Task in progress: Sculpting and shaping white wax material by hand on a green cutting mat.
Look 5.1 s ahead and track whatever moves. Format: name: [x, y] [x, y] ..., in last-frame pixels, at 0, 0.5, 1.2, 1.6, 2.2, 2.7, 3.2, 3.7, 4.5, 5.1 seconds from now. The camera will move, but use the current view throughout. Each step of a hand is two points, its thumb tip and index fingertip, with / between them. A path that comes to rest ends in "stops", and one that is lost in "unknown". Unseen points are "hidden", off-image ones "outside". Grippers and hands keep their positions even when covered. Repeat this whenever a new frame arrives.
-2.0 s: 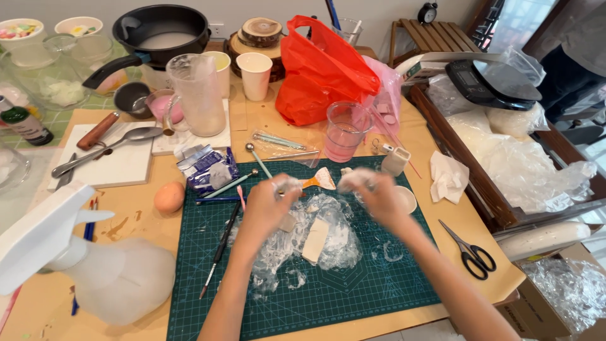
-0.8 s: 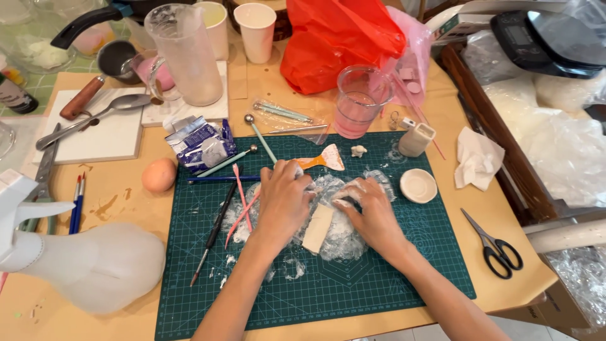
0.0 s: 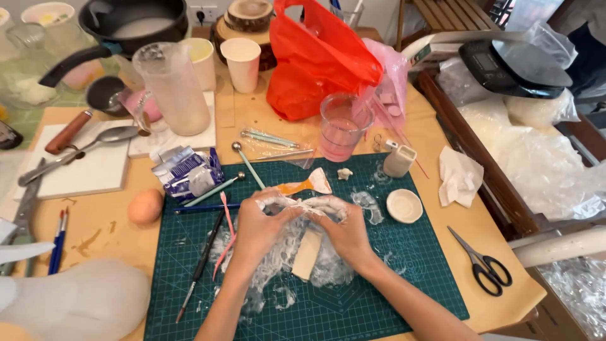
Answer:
small white wax piece: [303, 205] [313, 205] [313, 207] [314, 210] [311, 210] [313, 210] [312, 210] [313, 209] [316, 210] [309, 212]
left hand: [300, 213]/[294, 197] [301, 212]/[296, 202] [309, 214]/[302, 202] [309, 218]/[307, 203] [302, 212]/[297, 201] [305, 215]/[305, 203] [300, 215]/[299, 203] [306, 213]/[301, 200] [311, 214]/[303, 201] [300, 220]/[302, 207]
right hand: [311, 215]/[308, 203] [320, 209]/[314, 212] [321, 213]/[316, 208] [323, 210]/[311, 201] [319, 214]/[309, 214] [321, 214]/[311, 212] [321, 215]/[310, 212] [323, 215]/[315, 216] [323, 217]/[313, 217] [318, 218]/[311, 220]

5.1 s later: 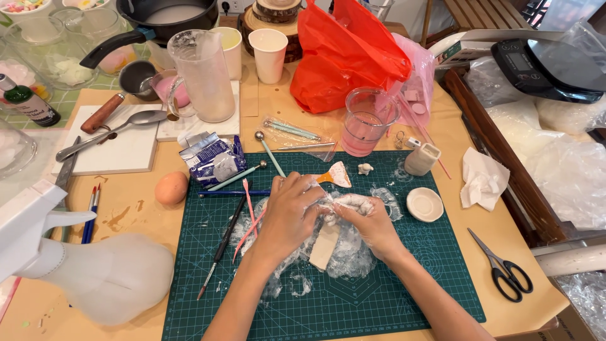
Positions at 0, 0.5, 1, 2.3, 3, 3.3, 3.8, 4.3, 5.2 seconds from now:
small white wax piece: [329, 202] [287, 177] [294, 181] [336, 199] [340, 200] [338, 199] [342, 199] [337, 201] [338, 204]
left hand: [319, 209]/[322, 197] [283, 170]/[296, 181] [296, 175]/[309, 179] [331, 206]/[335, 191] [332, 207]/[325, 191] [331, 206]/[331, 194] [255, 160]/[257, 152] [252, 166]/[251, 158] [327, 214]/[330, 197]
right hand: [336, 209]/[329, 210] [320, 228]/[321, 214] [326, 220]/[320, 205] [341, 206]/[333, 197] [348, 202]/[335, 204] [347, 203]/[337, 198] [350, 198]/[338, 183] [346, 201]/[333, 198] [344, 204]/[330, 202]

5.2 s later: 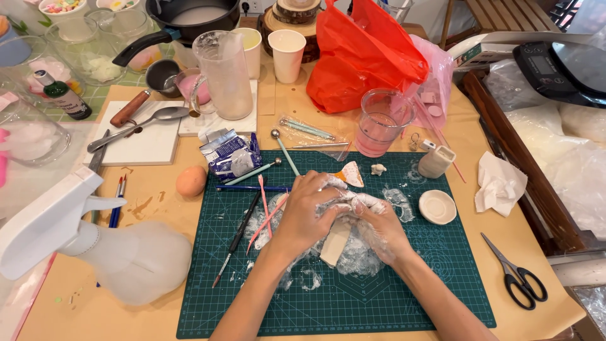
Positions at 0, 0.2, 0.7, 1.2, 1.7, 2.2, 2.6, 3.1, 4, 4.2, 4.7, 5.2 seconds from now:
mint-green double-ended ball sculpting tool: [288, 157] [288, 157] [288, 157] [288, 157] [281, 152] [277, 150] [265, 129] [225, 161] [302, 200] stops
orange spatula with white-coated blade: [339, 175] [339, 175] [339, 175] [339, 175] [339, 175] [300, 162] [283, 140] [270, 149] stops
left hand: [340, 210]/[343, 194] [338, 205]/[338, 193] [339, 205]/[340, 194] [322, 187]/[324, 175] [284, 182]/[296, 170] [288, 155]/[291, 145] [272, 129]/[268, 121] [246, 159]/[247, 160] [330, 202]/[327, 193] stops
right hand: [356, 201]/[343, 200] [359, 198]/[341, 200] [356, 201]/[344, 202] [361, 199]/[346, 194] [361, 196]/[348, 188] [356, 197]/[344, 190] [355, 198]/[342, 191] [362, 192]/[349, 186] stops

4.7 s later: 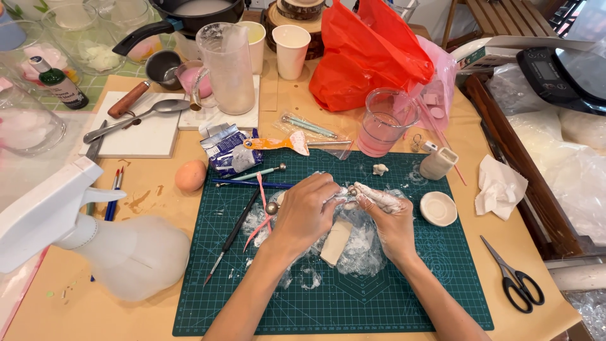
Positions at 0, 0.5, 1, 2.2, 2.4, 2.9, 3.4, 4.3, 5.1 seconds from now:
mint-green double-ended ball sculpting tool: [312, 200] [313, 198] [313, 199] [312, 200] [312, 199] [312, 201] [311, 202] [310, 204] [281, 191]
small white wax piece: [354, 198] [353, 194] [352, 193] [354, 199] [355, 196] [353, 193] [353, 194] [353, 198] [361, 187]
left hand: [338, 201]/[336, 193] [335, 198]/[333, 193] [334, 199]/[327, 189] [338, 204]/[334, 196] [338, 202]/[330, 190] [338, 200]/[331, 192] [336, 203]/[332, 194] [336, 202]/[333, 203] [311, 189]/[310, 179]
right hand: [359, 200]/[355, 186] [359, 200]/[357, 182] [358, 200]/[354, 181] [361, 201]/[348, 192] [356, 208]/[354, 190] [361, 199]/[357, 184] [361, 200]/[357, 182] [353, 209]/[350, 191] [366, 190]/[362, 171]

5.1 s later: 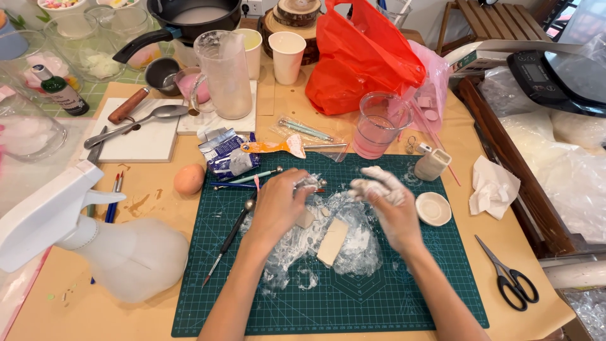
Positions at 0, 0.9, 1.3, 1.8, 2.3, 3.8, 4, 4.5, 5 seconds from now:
mint-green double-ended ball sculpting tool: [280, 192] [287, 186] [289, 184] [291, 193] [286, 190] stops
small white wax piece: [360, 189] [385, 169] [375, 171] [343, 186] [346, 187] [345, 192] [344, 194] [346, 195] [349, 196]
left hand: [311, 191]/[309, 181] [303, 191]/[310, 172] [316, 177]/[320, 167] [334, 191]/[327, 179] [340, 195]/[334, 184] [336, 203]/[341, 193] [336, 204]/[345, 194] [334, 204]/[342, 196] [337, 199]/[339, 189]
right hand: [364, 191]/[361, 173] [388, 175]/[387, 161] [384, 176]/[383, 161] [347, 188]/[344, 170] [352, 191]/[350, 180] [359, 196]/[344, 187] [359, 198]/[344, 190] [360, 198]/[346, 192] [356, 200]/[355, 175]

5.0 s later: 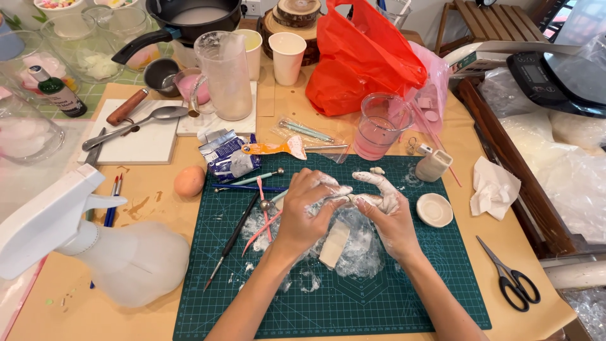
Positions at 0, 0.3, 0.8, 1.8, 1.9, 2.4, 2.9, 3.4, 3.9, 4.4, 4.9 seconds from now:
right hand: [356, 201]/[355, 177] [357, 202]/[350, 187] [362, 203]/[360, 192] [359, 202]/[355, 191] [355, 206]/[353, 194] [353, 209]/[354, 199] [355, 207]/[355, 199] [354, 208]/[354, 200] [357, 208]/[358, 198] stops

